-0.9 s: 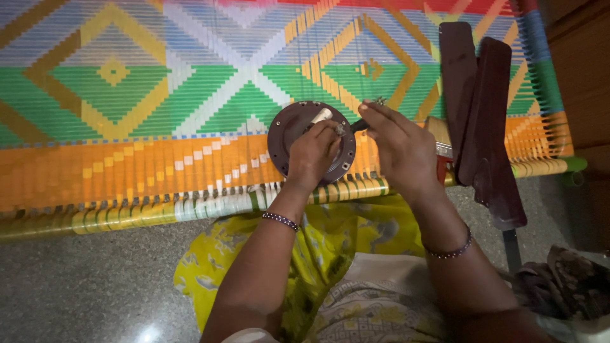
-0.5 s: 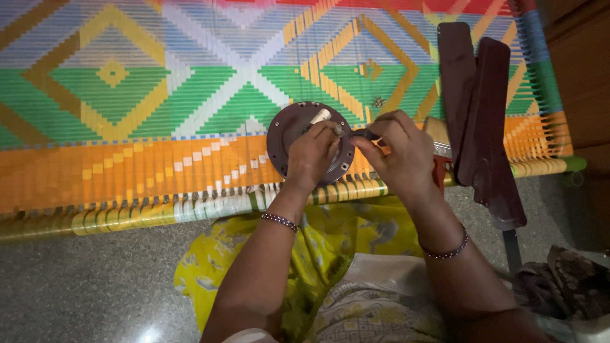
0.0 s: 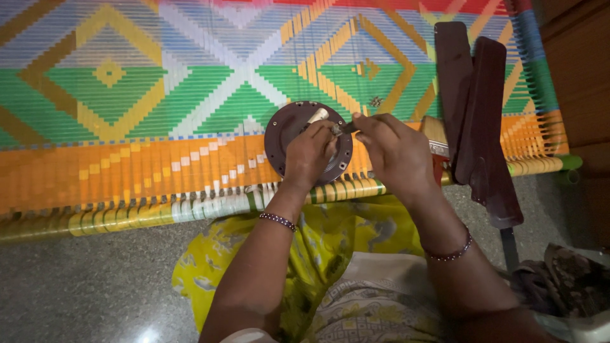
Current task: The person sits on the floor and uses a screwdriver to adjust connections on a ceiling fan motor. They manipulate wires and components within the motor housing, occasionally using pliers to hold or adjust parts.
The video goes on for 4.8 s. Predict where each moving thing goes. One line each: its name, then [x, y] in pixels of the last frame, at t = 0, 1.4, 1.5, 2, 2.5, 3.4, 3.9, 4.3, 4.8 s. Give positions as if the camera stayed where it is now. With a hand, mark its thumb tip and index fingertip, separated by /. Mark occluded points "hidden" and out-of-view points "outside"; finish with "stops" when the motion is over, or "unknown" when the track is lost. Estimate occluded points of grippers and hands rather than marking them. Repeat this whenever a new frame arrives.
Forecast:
right hand: [356, 138]/[356, 118] [350, 134]/[358, 120] [350, 135]/[358, 118] [350, 138]/[368, 124] [359, 138]/[374, 125] [353, 142]/[349, 119] [354, 132]/[358, 118] [369, 137]/[351, 132] [359, 131]/[362, 116]

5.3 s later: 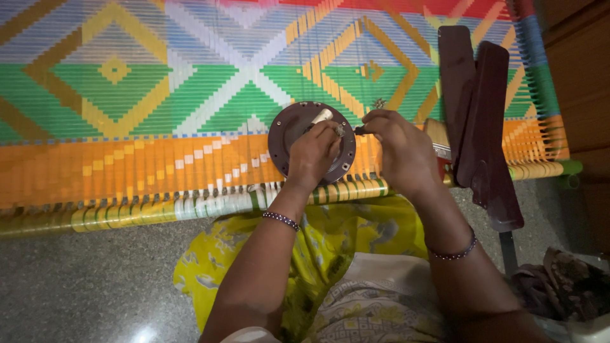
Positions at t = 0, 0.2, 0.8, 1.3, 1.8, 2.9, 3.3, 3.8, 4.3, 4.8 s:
black-handled screwdriver: [362, 131] [362, 130] [362, 130] [361, 130] [359, 131] [364, 134] [368, 138] [371, 147] stops
right hand: [378, 131]/[370, 122] [378, 133]/[372, 123] [378, 129]/[372, 123] [378, 129]/[371, 122] [360, 134]/[357, 121] [387, 143]/[371, 138] [387, 147]/[376, 144] [392, 155]/[384, 157] stops

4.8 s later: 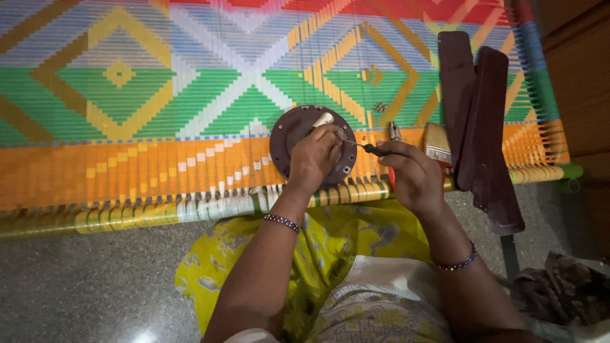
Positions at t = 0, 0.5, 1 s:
black-handled screwdriver: [371, 149] [370, 148] [359, 140]
right hand: [395, 160]/[385, 157] [392, 155]/[382, 154] [385, 150]/[363, 144]

